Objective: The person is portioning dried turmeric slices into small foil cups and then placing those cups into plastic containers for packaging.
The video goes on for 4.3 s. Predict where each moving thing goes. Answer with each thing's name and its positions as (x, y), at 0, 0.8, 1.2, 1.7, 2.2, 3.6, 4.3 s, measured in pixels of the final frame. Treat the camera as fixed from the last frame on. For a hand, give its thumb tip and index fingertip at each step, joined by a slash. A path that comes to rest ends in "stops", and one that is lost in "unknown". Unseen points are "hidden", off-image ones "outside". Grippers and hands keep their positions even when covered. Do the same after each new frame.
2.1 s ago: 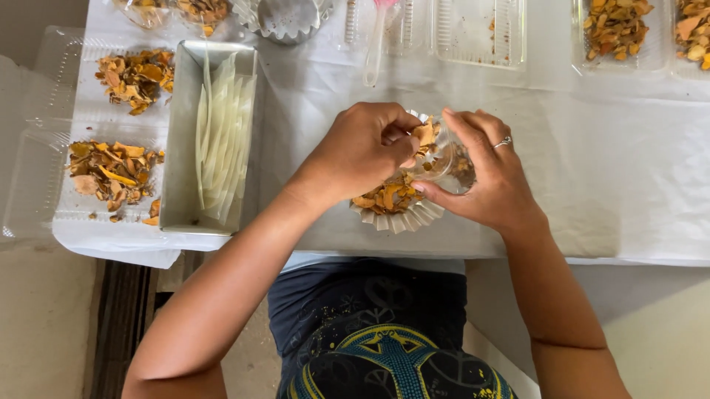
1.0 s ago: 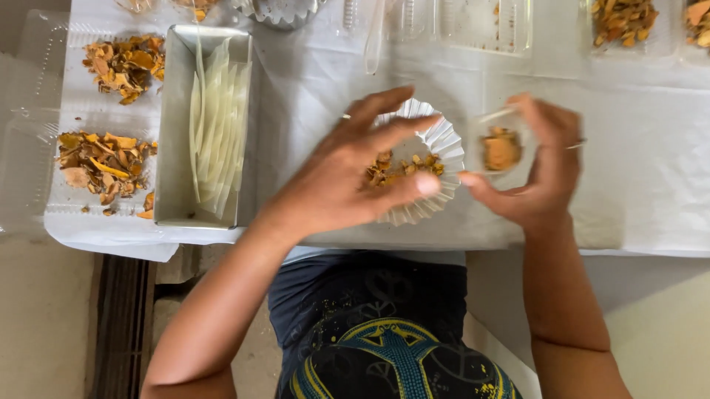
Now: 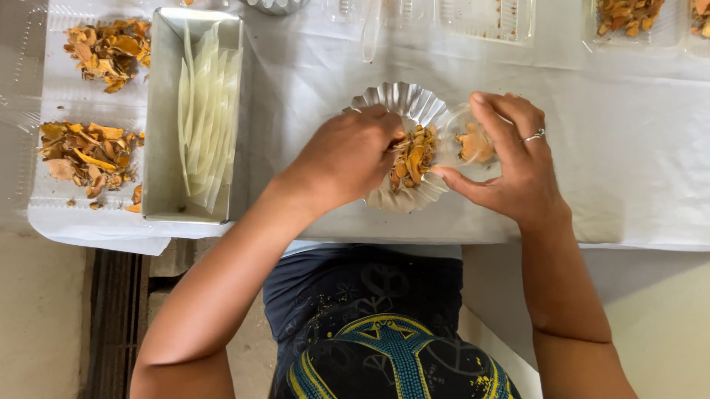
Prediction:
small clear plastic bag for turmeric slices: (470, 142) (449, 144) (454, 144) (457, 142) (448, 155) (482, 146) (489, 136)
left hand: (380, 151)/(395, 143) (413, 138)/(422, 122) (433, 133)/(438, 120) (436, 140)/(440, 134) (446, 155)/(437, 144) (466, 137)/(454, 122) (408, 160)/(426, 131)
right hand: (434, 166)/(478, 103) (416, 162)/(450, 106) (418, 154)/(459, 99) (427, 155)/(464, 103) (413, 178)/(440, 122) (441, 179)/(505, 83) (448, 167)/(511, 84)

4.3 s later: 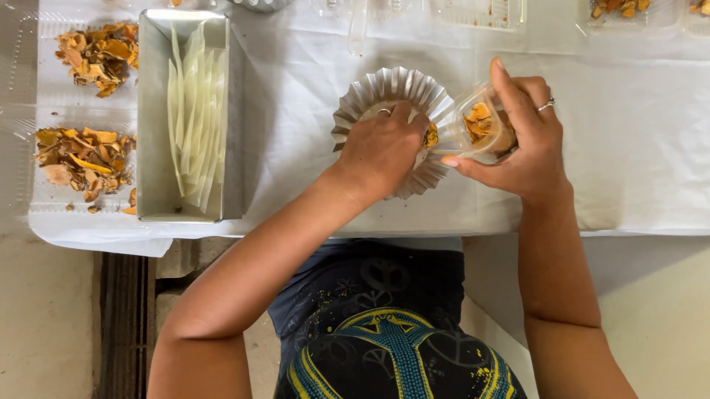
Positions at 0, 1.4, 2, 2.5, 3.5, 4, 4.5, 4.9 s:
small clear plastic bag for turmeric slices: (481, 124) (447, 128) (456, 128) (469, 132) (475, 124) (472, 127) (492, 120) (488, 123)
left hand: (404, 152)/(420, 122) (413, 116)/(431, 105) (426, 136)/(427, 119) (447, 138)/(446, 116) (456, 132)/(464, 112) (487, 176)/(489, 135) (391, 173)/(400, 107) (393, 145)/(404, 129)
right hand: (442, 158)/(501, 70) (408, 163)/(457, 75) (415, 161)/(475, 75) (426, 139)/(490, 76) (434, 152)/(502, 58) (442, 157)/(480, 86) (449, 171)/(503, 68) (446, 177)/(497, 75)

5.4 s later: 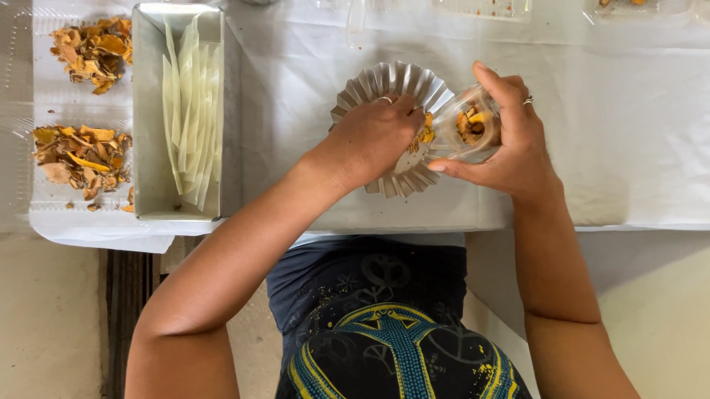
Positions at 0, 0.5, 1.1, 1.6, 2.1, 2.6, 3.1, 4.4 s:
small clear plastic bag for turmeric slices: (468, 123) (465, 119) (478, 124) (498, 111) (496, 112) (476, 121) (471, 128) (464, 134)
left hand: (384, 136)/(404, 133) (447, 106)/(435, 106) (455, 118)/(487, 92) (424, 148)/(428, 132) (381, 141)/(395, 133) (374, 150)/(392, 150) (451, 124)/(458, 117) (466, 125)/(454, 116)
right hand: (432, 167)/(482, 70) (425, 167)/(475, 65) (436, 150)/(495, 63) (455, 149)/(523, 54) (452, 150)/(517, 57) (435, 161)/(493, 68) (426, 147)/(478, 76) (421, 168)/(478, 78)

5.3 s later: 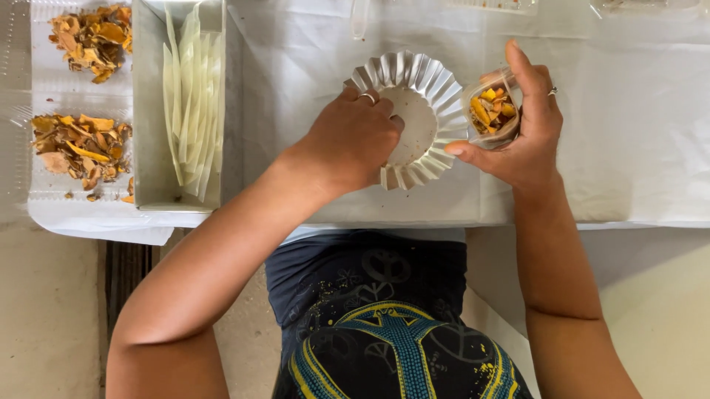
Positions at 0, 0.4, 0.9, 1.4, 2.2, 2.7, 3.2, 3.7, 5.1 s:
small clear plastic bag for turmeric slices: (491, 107) (487, 111) (476, 114) (484, 117) (477, 112) (474, 121) (471, 121) (476, 130) (503, 154)
left hand: (367, 155)/(382, 138) (362, 146)/(385, 145) (380, 140)/(401, 139) (457, 119)/(481, 106) (388, 141)/(393, 144) (455, 117)/(445, 115) (372, 138)/(375, 146) (454, 121)/(441, 122) (472, 193)/(501, 166)
right hand: (449, 152)/(517, 50) (443, 152)/(508, 54) (434, 155)/(496, 60) (440, 126)/(495, 55) (436, 154)/(499, 56) (429, 156)/(489, 65) (430, 164)/(492, 64) (423, 158)/(495, 75) (527, 150)/(510, 120)

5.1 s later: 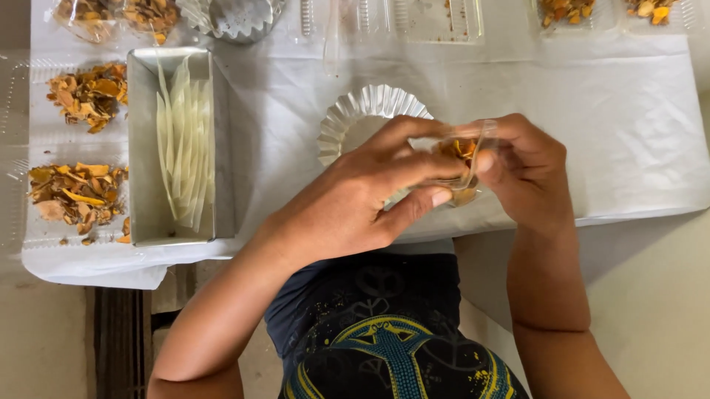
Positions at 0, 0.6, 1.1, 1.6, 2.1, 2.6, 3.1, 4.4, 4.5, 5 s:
small clear plastic bag for turmeric slices: (463, 162) (465, 172) (473, 172) (465, 193) (454, 207) (448, 215) (468, 240) (479, 300) (453, 268) outside
left hand: (439, 196)/(459, 171) (450, 190)/(458, 159) (452, 191)/(443, 172) (454, 187)/(454, 177) (441, 190)/(441, 187) (439, 196)/(437, 195) (451, 231)/(435, 225) (430, 323)/(401, 309) (421, 329)/(417, 259) outside
right hand: (483, 157)/(467, 133) (487, 151)/(465, 143) (500, 159)/(474, 155) (482, 176)/(476, 171) (478, 182)/(464, 176) (471, 194)/(464, 188) (489, 222)/(488, 214) (541, 293)/(522, 263) (521, 260)/(511, 236) (330, 40)/(317, 3)

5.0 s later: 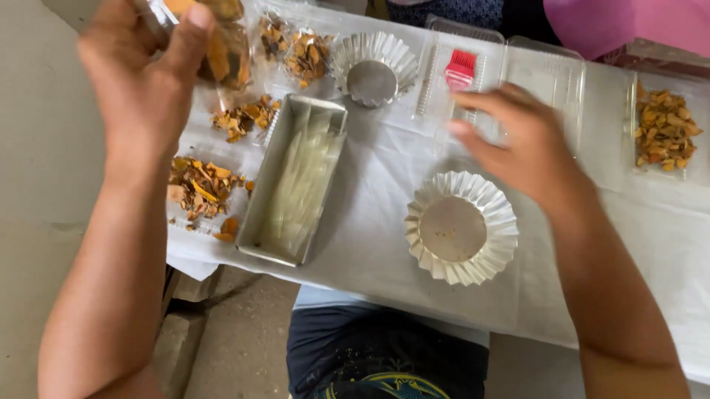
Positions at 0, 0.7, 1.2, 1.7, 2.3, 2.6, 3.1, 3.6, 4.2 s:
small clear plastic bag for turmeric slices: (211, 42) (268, 46) stops
large fluted metal tin: (460, 228) (460, 228) (460, 228) (456, 221) (459, 99) (419, 65) (414, 76) stops
open clear clamshell container with turmeric in both halves: (690, 132) (690, 132) (690, 132) (690, 132) (690, 132) (690, 132) (690, 189) (615, 269) (455, 215)
left hand: (213, 11)/(178, 26) (355, 52)/(330, 20) (323, 70)/(303, 70) (356, 235)/(361, 206) (402, 145)/(403, 152) (373, 100)/(378, 102) (403, 134)/(394, 124) (412, 173)/(398, 174) (367, 214)/(360, 197)
right hand: (455, 132)/(452, 101) (416, 128)/(422, 103) (521, 209)/(528, 184) (498, 236)/(502, 201) (547, 209)/(556, 174) (672, 209)/(690, 188) (668, 260)/(669, 242) (572, 343)/(570, 329) (425, 285)/(425, 273)

